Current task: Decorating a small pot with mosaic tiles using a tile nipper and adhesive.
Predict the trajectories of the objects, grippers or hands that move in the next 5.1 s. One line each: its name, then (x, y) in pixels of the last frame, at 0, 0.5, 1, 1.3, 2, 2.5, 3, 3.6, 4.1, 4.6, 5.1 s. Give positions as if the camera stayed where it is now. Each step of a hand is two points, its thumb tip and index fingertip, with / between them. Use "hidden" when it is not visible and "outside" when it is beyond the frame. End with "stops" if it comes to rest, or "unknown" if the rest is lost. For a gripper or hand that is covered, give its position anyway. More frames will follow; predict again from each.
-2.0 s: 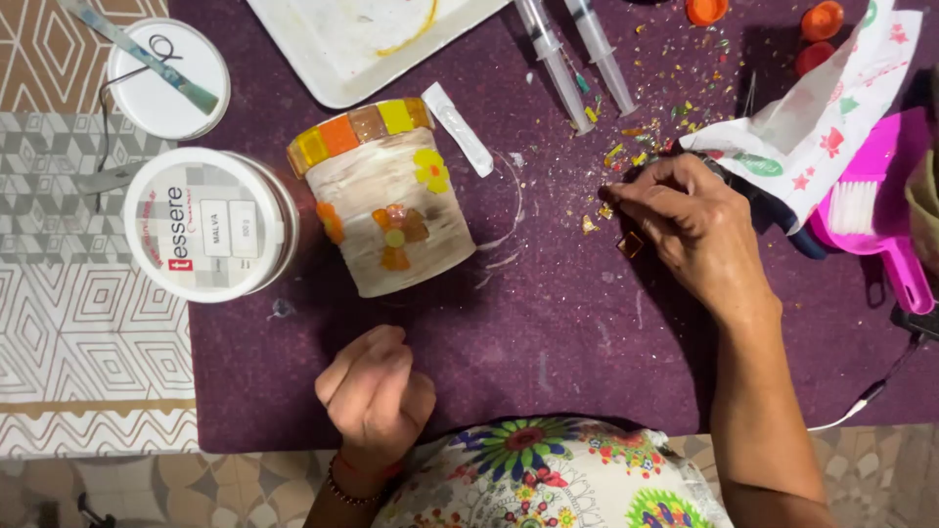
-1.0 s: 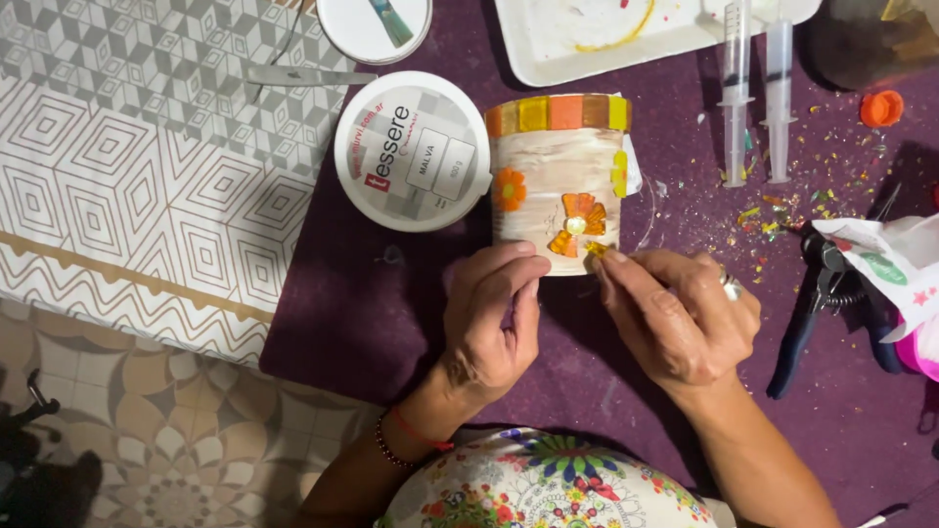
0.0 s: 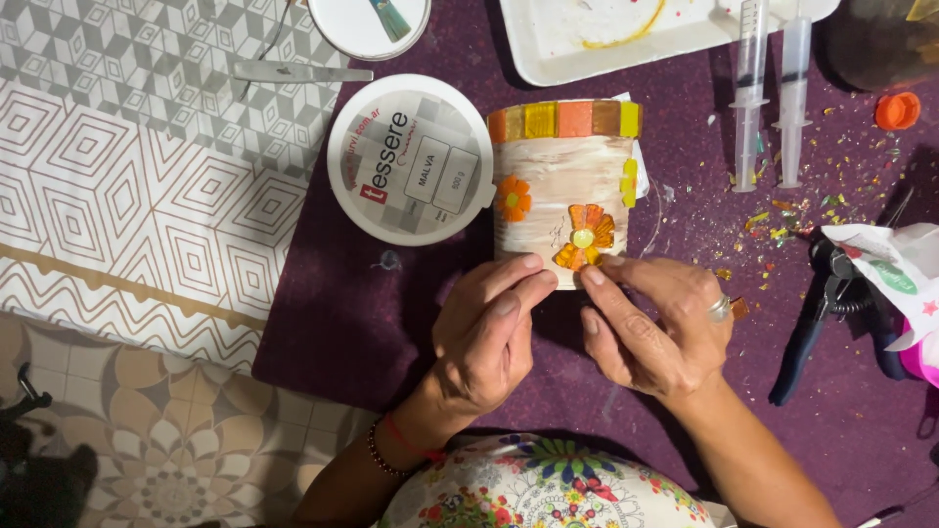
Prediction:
small amber glass petal piece: hidden hidden hidden hidden (728, 275) (728, 275) (728, 275) (690, 299) (649, 326) (562, 327) (562, 265)
left hand: (532, 293)/(523, 297) (533, 292)/(523, 299) (535, 290)/(530, 297) (536, 291)/(533, 298) (534, 293)/(535, 298) (536, 292)/(536, 295) (546, 332)/(525, 335) (651, 415)/(596, 385) (609, 363)/(622, 370) (554, 357)/(500, 291) (555, 271)/(551, 258)
right hand: (590, 313)/(582, 277) (579, 327)/(581, 291) (599, 334)/(632, 325) (587, 334)/(614, 316) (589, 311)/(622, 300) (585, 308)/(614, 281) (629, 343)/(651, 330) (716, 286)/(716, 279) (665, 338)/(666, 329) (579, 325)/(578, 323) (650, 294)/(665, 271)

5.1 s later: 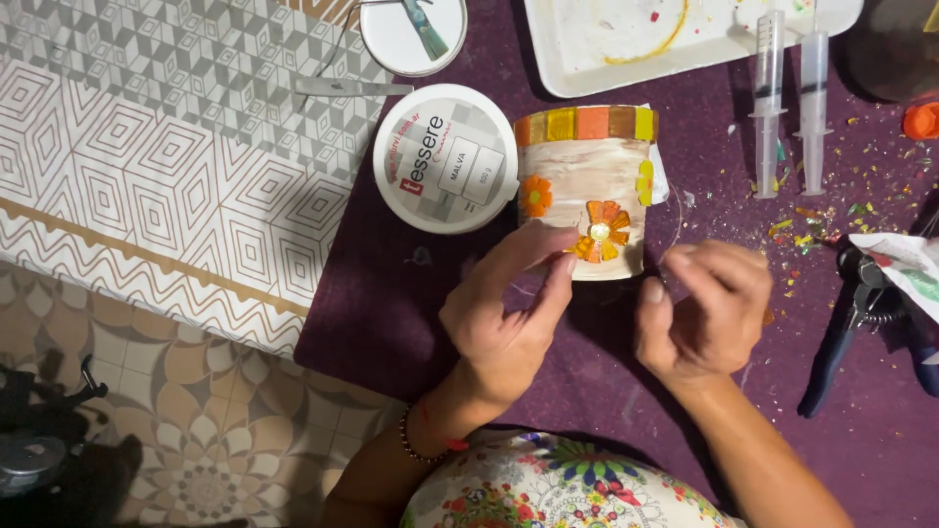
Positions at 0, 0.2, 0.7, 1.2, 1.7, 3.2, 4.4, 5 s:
small amber glass petal piece: (575, 249) (579, 241) stops
small amber glass petal piece: hidden hidden hidden hidden hidden hidden (766, 301) (697, 322)
left hand: (568, 254)/(564, 241) (578, 240)/(559, 228) (568, 237)/(572, 212) (566, 244)/(578, 221) (569, 253)/(522, 260) (666, 358)/(680, 351) (710, 339)/(739, 355) (687, 326)/(699, 310)
right hand: (661, 282)/(675, 260) (638, 286)/(667, 256) (629, 280)/(664, 250) (634, 279)/(669, 251) (641, 276)/(681, 256) (689, 357)/(713, 369) (776, 301)/(765, 300) (708, 324)/(685, 334)

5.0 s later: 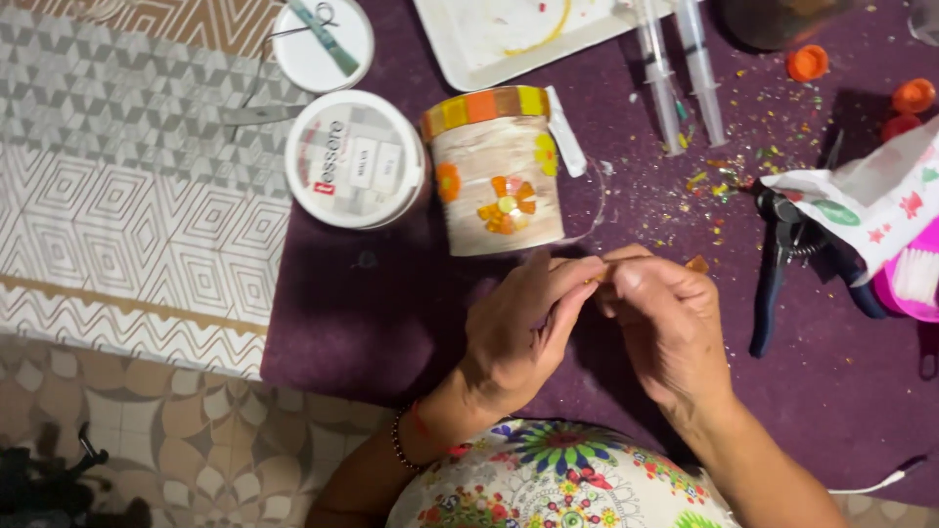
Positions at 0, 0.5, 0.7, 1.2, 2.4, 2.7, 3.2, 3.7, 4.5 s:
small amber glass petal piece: (605, 274) (483, 256) (474, 211) (483, 196) (491, 196) stops
left hand: (588, 276)/(594, 259) (475, 261)/(464, 272) (456, 217)/(454, 200) (463, 195)/(465, 175) (478, 227)/(477, 178) (475, 228)/(474, 175) (479, 234)/(476, 189) (474, 228)/(470, 185) (493, 227)/(465, 189)
right hand: (622, 276)/(606, 291) (572, 266)/(560, 264) (562, 232)/(576, 207) (551, 246)/(580, 214) (551, 245)/(575, 214) (561, 237)/(587, 203) (561, 240)/(594, 212) (519, 267)/(503, 211) (537, 233)/(537, 165)

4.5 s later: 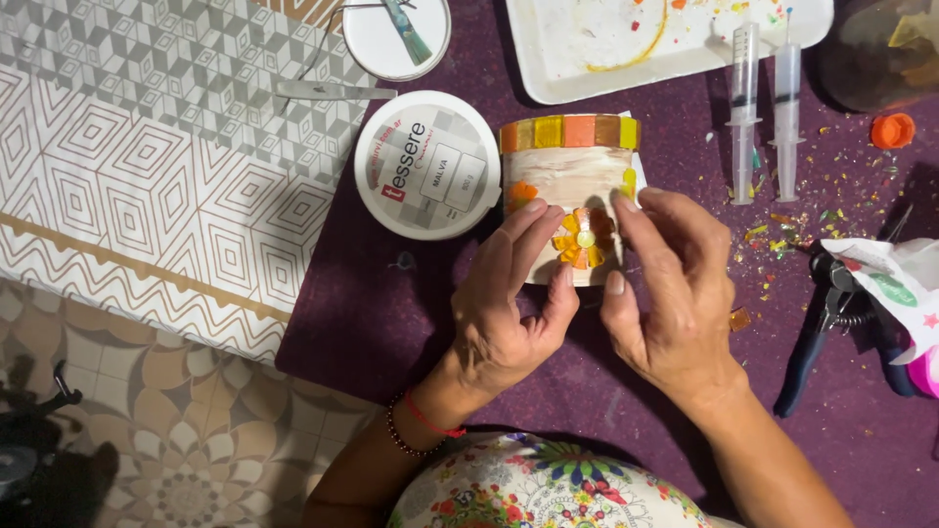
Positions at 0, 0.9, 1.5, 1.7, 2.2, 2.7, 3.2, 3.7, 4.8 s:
left hand: (567, 261)/(546, 217) (572, 264)/(513, 241) (570, 264)/(522, 238) (572, 260)/(523, 236) (572, 264)/(528, 237) (557, 268)/(520, 261) (554, 272)/(541, 257) (556, 269)/(530, 262) (553, 275)/(537, 266)
right hand: (617, 277)/(627, 204) (652, 257)/(627, 223) (613, 250)/(621, 223) (613, 260)/(629, 240) (598, 268)/(611, 253) (581, 294)/(577, 267) (588, 286)/(585, 269) (591, 285)/(614, 244) (591, 297)/(606, 272)

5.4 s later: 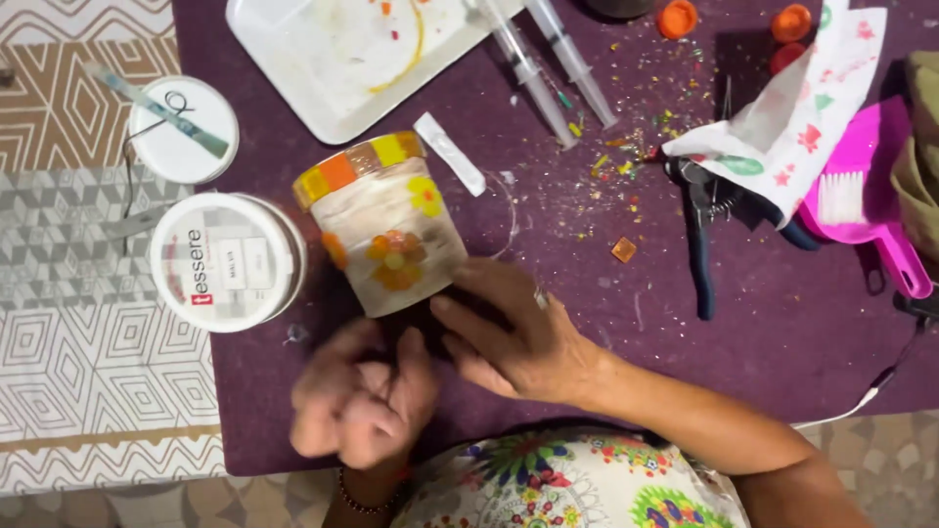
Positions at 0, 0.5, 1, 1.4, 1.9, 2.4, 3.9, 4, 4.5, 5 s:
square amber glass tile: (624, 249) (624, 249) (624, 249) (624, 247) (590, 194) (564, 184) (576, 190) (575, 191) (573, 195) (587, 200)
blue-handled tile nipper: (714, 211) (714, 211) (734, 209) (803, 209) (779, 213) (664, 223) (641, 243) (639, 243) (634, 243) (661, 230)
left hand: (404, 335)/(385, 400) (630, 275)/(620, 256) (616, 168)/(611, 167) (647, 260)/(629, 233) (597, 188)/(593, 177) (576, 198)/(571, 181) (586, 212)/(585, 180) (583, 212)/(584, 183) (584, 213)/(583, 186) (597, 210)/(582, 189)
right hand: (451, 344)/(440, 305) (687, 267)/(770, 208) (731, 264)/(782, 208) (839, 263)/(780, 261) (746, 303)/(709, 248) (673, 309)/(649, 293) (670, 319)/(650, 303) (670, 319)/(649, 304) (664, 313)/(642, 299) (692, 312)/(658, 290)

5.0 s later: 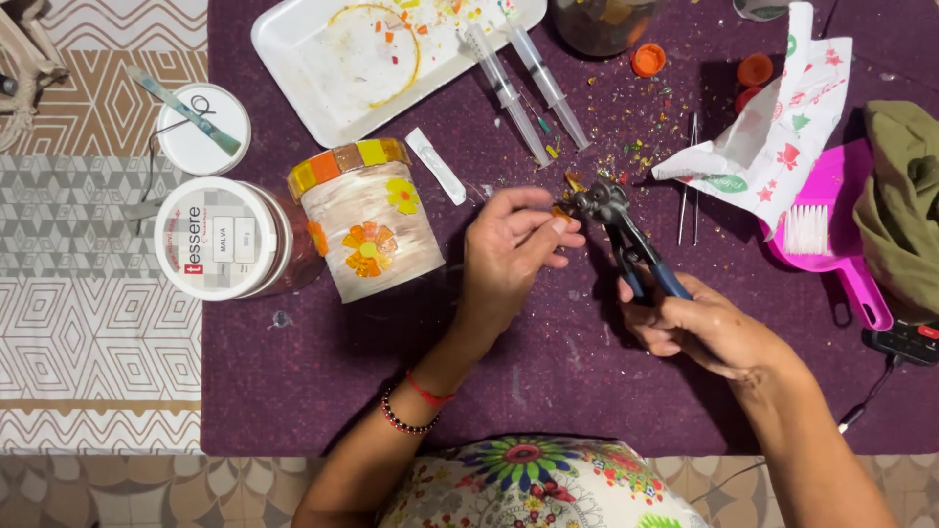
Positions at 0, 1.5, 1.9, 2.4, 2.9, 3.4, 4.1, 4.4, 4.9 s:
blue-handled tile nipper: (628, 246) (611, 268) (617, 267) (617, 274) (621, 274) (620, 272) (617, 271) (632, 263) (613, 277)
left hand: (563, 221)/(552, 202) (558, 233)/(561, 214) (560, 228)/(544, 176) (562, 233)/(553, 191) (562, 229)/(569, 214) (561, 230)/(569, 215) (561, 226)/(566, 212) (566, 230)/(561, 218) (548, 229)/(545, 225)
right hand: (653, 325)/(623, 303) (633, 338)/(606, 318) (633, 333)/(608, 317) (652, 349)/(601, 305) (654, 348)/(606, 319) (652, 348)/(609, 321) (636, 337)/(622, 323) (658, 339)/(619, 309) (640, 348)/(594, 307)

